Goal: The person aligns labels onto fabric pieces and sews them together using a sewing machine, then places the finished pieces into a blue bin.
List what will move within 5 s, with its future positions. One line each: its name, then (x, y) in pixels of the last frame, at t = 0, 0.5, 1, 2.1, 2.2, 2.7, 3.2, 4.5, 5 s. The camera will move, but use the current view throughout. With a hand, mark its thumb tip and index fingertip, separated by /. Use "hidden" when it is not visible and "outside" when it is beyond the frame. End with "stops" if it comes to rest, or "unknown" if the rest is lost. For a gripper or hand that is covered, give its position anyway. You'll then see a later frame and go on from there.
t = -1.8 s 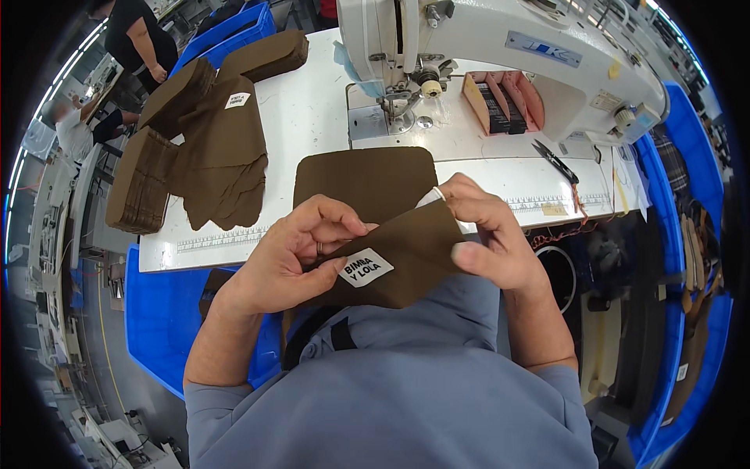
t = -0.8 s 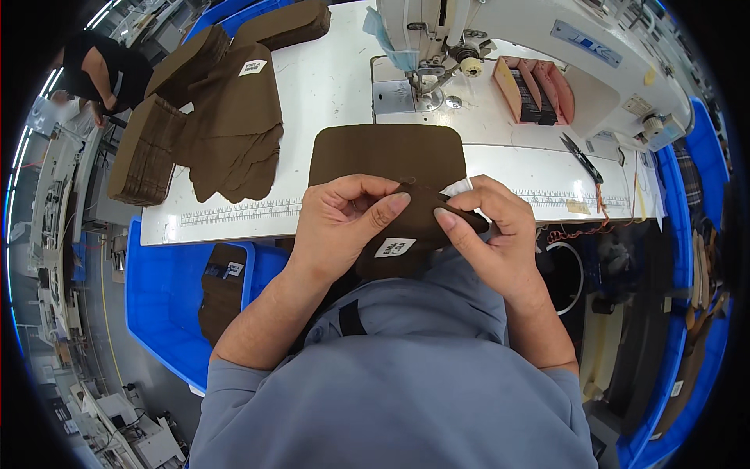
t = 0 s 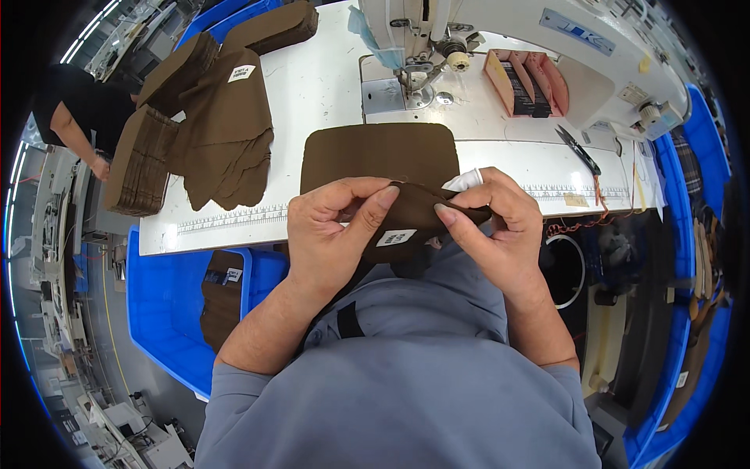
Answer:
brown fabric piece with white logo label: (408, 220) (405, 218) (409, 216) (385, 183) (389, 186) (392, 189) (397, 188) (341, 127) (341, 128)
plain brown rounded backing panel: (380, 159) (380, 159) (380, 159) (375, 172) (376, 174) (374, 181) (377, 180) (331, 97) (330, 95)
left hand: (391, 199)/(391, 185) (369, 188)/(369, 178) (367, 190)/(368, 178) (438, 139)/(433, 134) (439, 146)/(431, 143) (434, 146)/(428, 142) unknown
right hand: (444, 215)/(451, 207) (468, 211)/(473, 205) (471, 208)/(479, 209) (459, 219)/(454, 198) (462, 216)/(456, 196) (463, 213)/(460, 195) (464, 213)/(462, 196) (423, 151)/(419, 139) (421, 149)/(418, 139)

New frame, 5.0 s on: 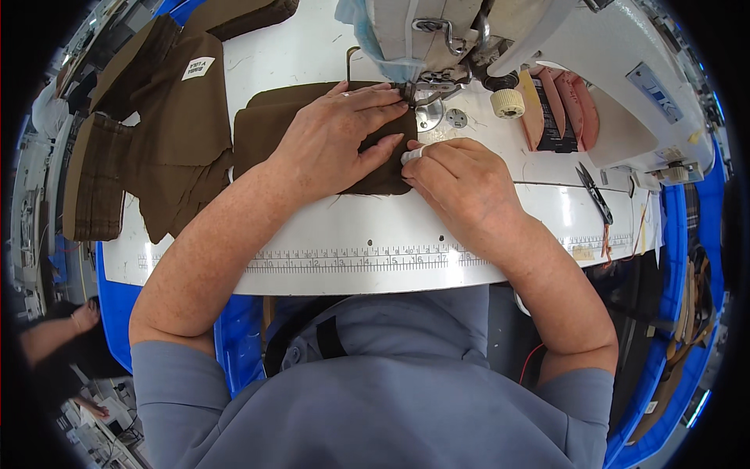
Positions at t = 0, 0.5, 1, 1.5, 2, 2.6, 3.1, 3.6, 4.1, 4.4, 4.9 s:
brown fabric piece with white logo label: (319, 147) (320, 136) (324, 136) (323, 135) (322, 125) (307, 111) (333, 165) (341, 169) (354, 185) (356, 183) (362, 182)
plain brown rounded backing panel: (307, 96) (318, 98) (330, 97) (331, 95) (326, 84) (306, 85) (304, 134) (303, 164) (317, 200) (321, 214) (381, 303)
left hand: (389, 140)/(401, 106) (379, 192)/(392, 177) (377, 191)/(399, 179) (373, 191)/(399, 178) (362, 159)/(402, 162) (370, 123)/(399, 106) (373, 157)/(385, 111) (312, 229)/(365, 161) (347, 253)/(404, 217) (365, 259)/(387, 250) (342, 211)/(347, 194)
right hand: (420, 182)/(418, 171) (423, 177)/(420, 165) (439, 170)/(429, 156) (439, 181)/(431, 172) (441, 176)/(430, 162) (431, 154)/(428, 126) (431, 151)/(431, 128) (386, 275)/(381, 252) (416, 296)/(417, 272) (418, 287)/(425, 270) (391, 218)/(393, 182)

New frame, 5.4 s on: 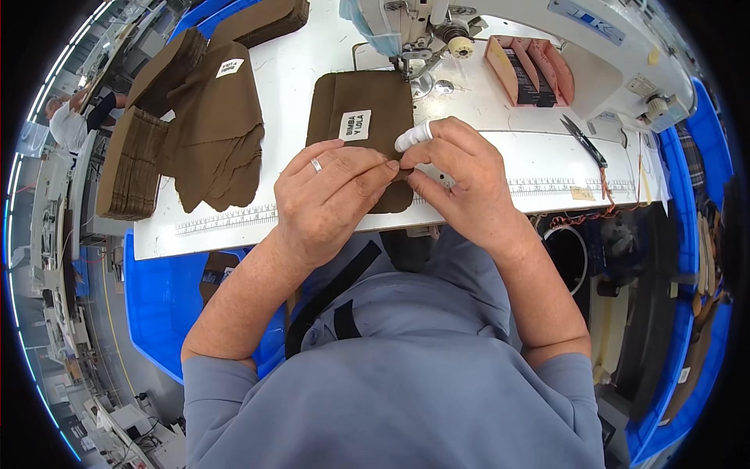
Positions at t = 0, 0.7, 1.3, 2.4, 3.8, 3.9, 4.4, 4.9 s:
brown fabric piece with white logo label: (363, 131) (362, 137) (362, 137) (363, 146) (361, 74) (361, 74) (347, 70) (325, 94)
plain brown rounded backing panel: (389, 197) (325, 129) (325, 130) (326, 89) (323, 58) (323, 58) (311, 61) (287, 106)
left hand: (379, 178)/(388, 164) (378, 215)/(395, 198) (377, 220)/(389, 208) (401, 152)/(409, 112) (379, 127)/(403, 116) (371, 126)/(402, 117) (368, 106)/(400, 99) (382, 116)/(388, 98)
right hand: (408, 177)/(413, 162) (411, 243)/(409, 216) (422, 237)/(422, 217) (424, 212)/(419, 199) (428, 128)/(421, 114) (428, 128)/(420, 113) (422, 117)/(420, 100) (426, 109)/(425, 96)

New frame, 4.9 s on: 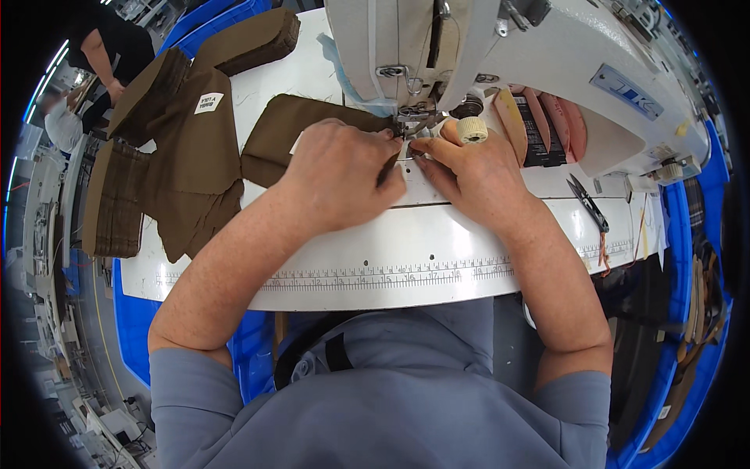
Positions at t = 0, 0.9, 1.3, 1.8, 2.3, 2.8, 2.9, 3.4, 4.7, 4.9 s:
brown fabric piece with white logo label: (311, 143) (322, 171) (322, 162) (319, 138) (324, 120) (367, 198) (370, 196) (363, 195) (356, 206) (358, 206)
plain brown rounded backing panel: (265, 171) (268, 210) (267, 205) (266, 176) (287, 160) (374, 209) (377, 207) (363, 195) (356, 206) (358, 206)
left hand: (373, 171)/(380, 147) (373, 190)/(388, 150) (373, 196)/(395, 175) (369, 160)/(394, 142) (391, 127)/(384, 98) (381, 156)/(353, 159) (364, 160)/(337, 171) (354, 198)/(329, 139) (370, 191)/(345, 130) (369, 189)/(343, 129)
right hand: (422, 165)/(422, 148) (420, 175)/(411, 153) (430, 182)/(415, 172) (427, 165)/(417, 151) (437, 153)/(431, 144) (439, 150)/(432, 144) (440, 152)/(433, 145) (428, 171)/(425, 143) (392, 250)/(382, 168) (392, 246)/(384, 166)

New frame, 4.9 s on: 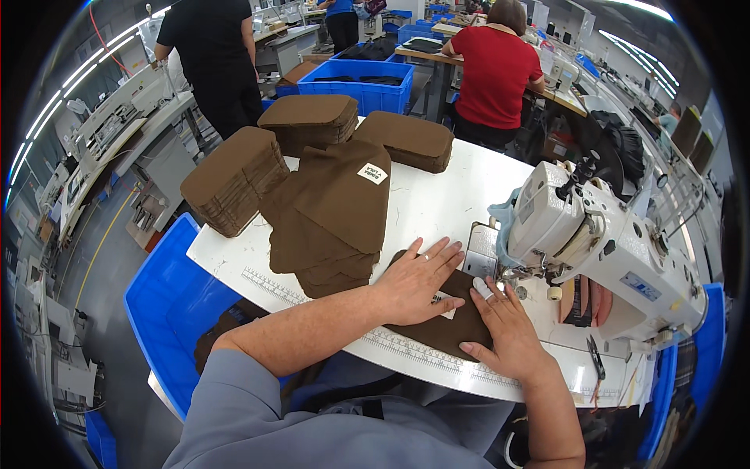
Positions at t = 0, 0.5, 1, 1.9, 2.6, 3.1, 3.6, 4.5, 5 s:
brown fabric piece with white logo label: (445, 312) (445, 311) (446, 310) (446, 310) (445, 310) (439, 305) (446, 306) (450, 296) (410, 266)
plain brown rounded backing panel: (445, 312) (446, 311) (447, 310) (446, 310) (446, 310) (442, 305) (449, 305) (452, 293) (403, 262)
right hand: (459, 348)/(476, 292) (459, 347)/(476, 293) (459, 348)/(476, 292) (465, 344)/(485, 289) (475, 343)/(490, 293) (498, 329)/(498, 310) (504, 320)/(501, 308) (511, 301)/(512, 299) (510, 308)/(509, 304)

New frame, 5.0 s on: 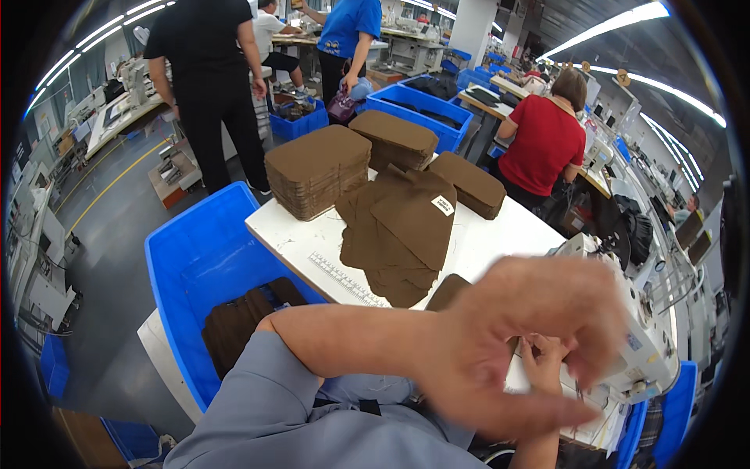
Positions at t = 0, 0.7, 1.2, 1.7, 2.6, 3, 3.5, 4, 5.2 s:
brown fabric piece with white logo label: (451, 293) (451, 293) (451, 293) (451, 293) (451, 293) (451, 293) (451, 293) (466, 323) (488, 329)
plain brown rounded backing panel: (451, 287) (451, 287) (451, 287) (451, 287) (451, 287) (451, 287) (451, 287) (472, 314) (501, 314)
left hand: (543, 421)/(550, 380) (482, 311)/(495, 274) (465, 322)/(485, 294) (499, 315)/(517, 297) (508, 298)/(529, 293) (494, 247)/(511, 249) (520, 414)/(534, 390) (483, 376)/(502, 341) (502, 398)/(530, 376)
right hand: (522, 342)/(522, 339) (528, 351)/(528, 346) (530, 348)/(530, 343) (531, 347)/(530, 343) (531, 349)/(529, 343) (537, 343)/(542, 335) (522, 347)/(530, 332) (505, 364)/(515, 341) (563, 356)/(568, 348)

